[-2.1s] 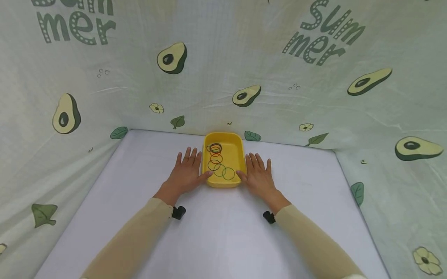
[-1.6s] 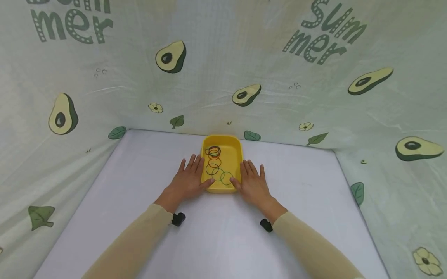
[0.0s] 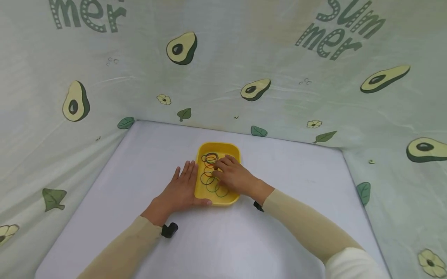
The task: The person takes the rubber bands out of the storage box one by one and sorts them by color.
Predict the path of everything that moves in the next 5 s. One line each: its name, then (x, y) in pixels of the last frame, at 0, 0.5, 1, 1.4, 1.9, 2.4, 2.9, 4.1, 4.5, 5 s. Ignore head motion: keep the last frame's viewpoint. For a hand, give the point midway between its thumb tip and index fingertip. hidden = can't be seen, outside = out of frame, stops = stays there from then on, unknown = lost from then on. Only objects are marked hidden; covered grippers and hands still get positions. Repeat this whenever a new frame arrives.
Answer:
green rubber band: (221, 190) (221, 190) (221, 190) (221, 190) (221, 183) (220, 177) (219, 171) (250, 158) stops
right hand: (216, 181) (214, 181) (212, 183) (213, 183) (214, 178) (216, 175) (225, 165) (259, 155) (260, 153) (259, 152)

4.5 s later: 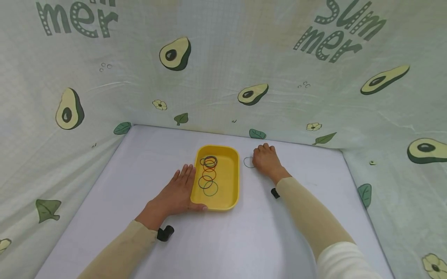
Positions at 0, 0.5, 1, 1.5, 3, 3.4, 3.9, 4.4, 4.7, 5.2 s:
right hand: (259, 158) (258, 156) (247, 152) (213, 173) (209, 185) (207, 185) (213, 177) (214, 180) (211, 180) (216, 174)

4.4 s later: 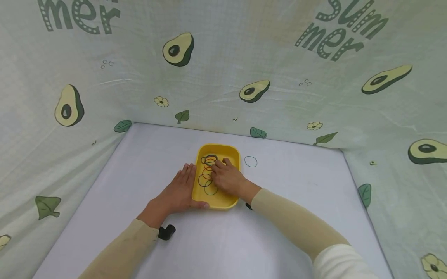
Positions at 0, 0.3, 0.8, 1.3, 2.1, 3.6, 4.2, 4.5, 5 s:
green rubber band: (211, 188) (211, 186) (217, 182) (225, 170) (261, 161) hidden (266, 164) stops
right hand: (215, 178) (212, 178) (217, 172) (231, 160) (271, 157) (257, 148) (218, 153) (209, 160) (208, 164)

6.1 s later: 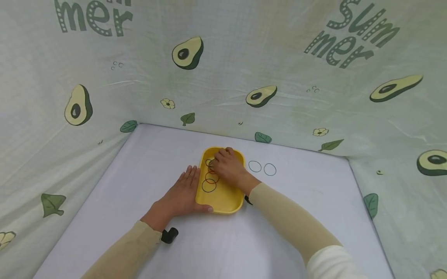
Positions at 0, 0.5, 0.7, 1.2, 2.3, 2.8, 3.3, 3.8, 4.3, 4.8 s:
green rubber band: hidden hidden hidden hidden (234, 164) (272, 159) (284, 171) stops
right hand: (216, 166) (223, 167) (222, 168) (223, 168) (241, 156) (282, 156) (295, 169) (299, 172) (295, 166) (270, 155)

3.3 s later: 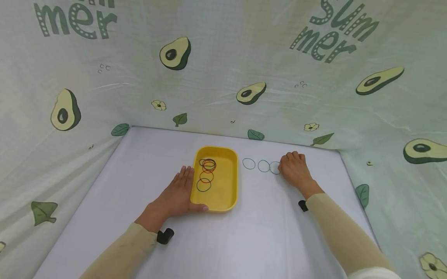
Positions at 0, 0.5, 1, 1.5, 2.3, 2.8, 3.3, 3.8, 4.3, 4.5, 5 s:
right hand: (287, 165) (291, 167) (287, 161) (262, 152) (210, 160) (204, 165) (200, 170) (201, 171) (203, 169) (202, 168) (206, 166)

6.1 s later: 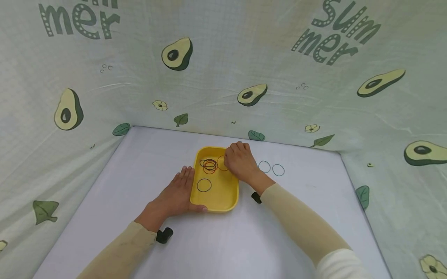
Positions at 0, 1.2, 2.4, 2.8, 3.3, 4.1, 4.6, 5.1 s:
red rubber band: (223, 164) (247, 179) stops
right hand: (229, 156) (255, 175) (253, 164) (236, 156) (213, 165) (209, 171) (207, 175) (204, 175)

